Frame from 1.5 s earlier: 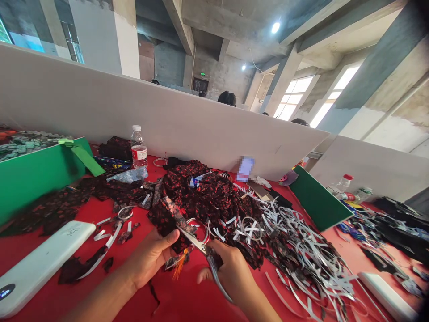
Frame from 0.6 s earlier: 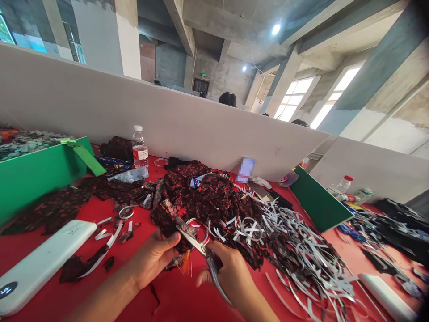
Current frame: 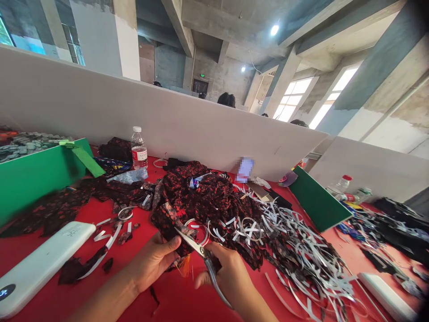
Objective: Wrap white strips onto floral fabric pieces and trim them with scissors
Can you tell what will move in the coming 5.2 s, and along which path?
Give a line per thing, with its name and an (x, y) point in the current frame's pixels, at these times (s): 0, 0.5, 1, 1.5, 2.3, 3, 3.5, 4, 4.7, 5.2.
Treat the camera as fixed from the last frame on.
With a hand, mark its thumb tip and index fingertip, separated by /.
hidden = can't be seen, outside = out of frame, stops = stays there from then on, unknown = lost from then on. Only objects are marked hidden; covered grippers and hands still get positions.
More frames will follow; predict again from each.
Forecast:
black-red floral fabric piece with orange tassel: (178, 240) (179, 243) (180, 245) (181, 246) (183, 249) stops
left hand: (183, 238)/(187, 234) (185, 240)/(188, 235) (181, 230)/(186, 215) (179, 229)/(184, 216) (183, 234)/(187, 230) (180, 229)/(184, 223) (179, 231)/(181, 228) (181, 231)/(184, 225) (175, 227)/(179, 225) (177, 230)/(180, 228)
right hand: (191, 276)/(202, 263) (190, 279)/(199, 258) (190, 274)/(197, 258) (188, 276)/(199, 264) (189, 276)/(197, 259) (189, 275)/(197, 259) (188, 277)/(197, 264) (187, 276)/(196, 263) (186, 276)/(194, 261) (186, 277)/(193, 258)

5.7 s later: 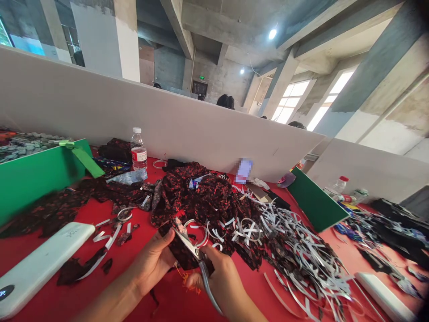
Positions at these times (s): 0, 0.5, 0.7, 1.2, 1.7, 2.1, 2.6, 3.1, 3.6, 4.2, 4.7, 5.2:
silver metal scissors: (197, 253) (197, 254) (197, 254) (197, 254) (198, 256) (198, 257) (198, 258) (198, 258) (200, 257) (203, 259) (217, 234) (213, 240)
black-red floral fabric piece with orange tassel: (182, 251) (183, 253) (183, 252) (184, 254) (185, 256) (185, 258) (185, 258) (185, 258) (179, 260) (179, 268) (179, 260) (179, 248)
left hand: (176, 229)/(180, 226) (177, 230)/(179, 229) (177, 231)/(179, 231) (179, 233)/(181, 234) (182, 235)/(185, 234) (183, 237)/(185, 238) (184, 239)/(187, 239) (184, 239)/(186, 241) (182, 240)/(182, 240) (185, 244)/(185, 243) (187, 240)/(191, 232) (186, 240)/(189, 231)
right hand: (187, 276)/(194, 261) (187, 277)/(193, 260) (185, 277)/(193, 260) (183, 281)/(193, 261) (182, 285)/(192, 264) (186, 288)/(196, 270) (187, 285)/(190, 264) (187, 287)/(190, 264) (186, 281)/(193, 263) (190, 280)/(194, 261) (210, 241)/(215, 230) (203, 258)/(209, 239)

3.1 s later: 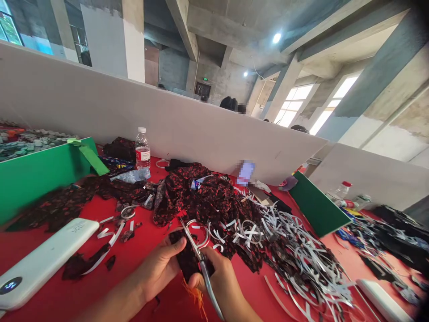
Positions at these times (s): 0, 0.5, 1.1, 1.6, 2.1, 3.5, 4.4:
silver metal scissors: (200, 258) (201, 257) (204, 259) (219, 235) (215, 241) (213, 252) (218, 245)
black-red floral fabric piece with orange tassel: (187, 258) (182, 259) (181, 267) (181, 259) (181, 248) (180, 247) (191, 244)
left hand: (186, 238)/(189, 240) (185, 239)/(184, 239) (188, 243)/(188, 242) (190, 240)/(193, 232) (188, 239)/(192, 230) (189, 243)/(196, 243) (175, 219)/(194, 221)
right hand: (190, 286)/(191, 263) (188, 280)/(194, 263) (192, 279)/(195, 261) (212, 242)/(216, 231) (204, 258)/(210, 239) (205, 277)/(207, 253) (202, 255)/(204, 244)

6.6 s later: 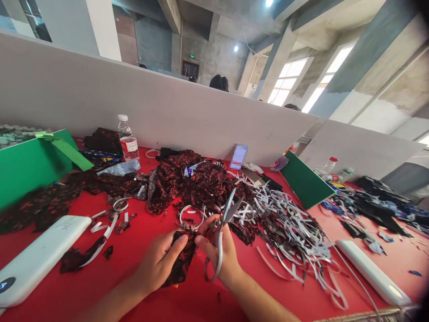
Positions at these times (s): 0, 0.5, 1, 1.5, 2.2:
silver metal scissors: (221, 229) (221, 229) (217, 212) (201, 224) hidden
black-red floral fabric piece with orange tassel: (181, 258) (184, 270) (177, 230) (171, 222) (177, 228)
left hand: (187, 236)/(186, 252) (185, 228)/(195, 244) (174, 213)/(193, 221) (170, 209)/(181, 204) (174, 213)/(187, 215)
right hand: (196, 240)/(207, 226) (201, 238)/(207, 230) (209, 222)/(212, 211) (209, 238)/(201, 220) (185, 236)/(184, 238)

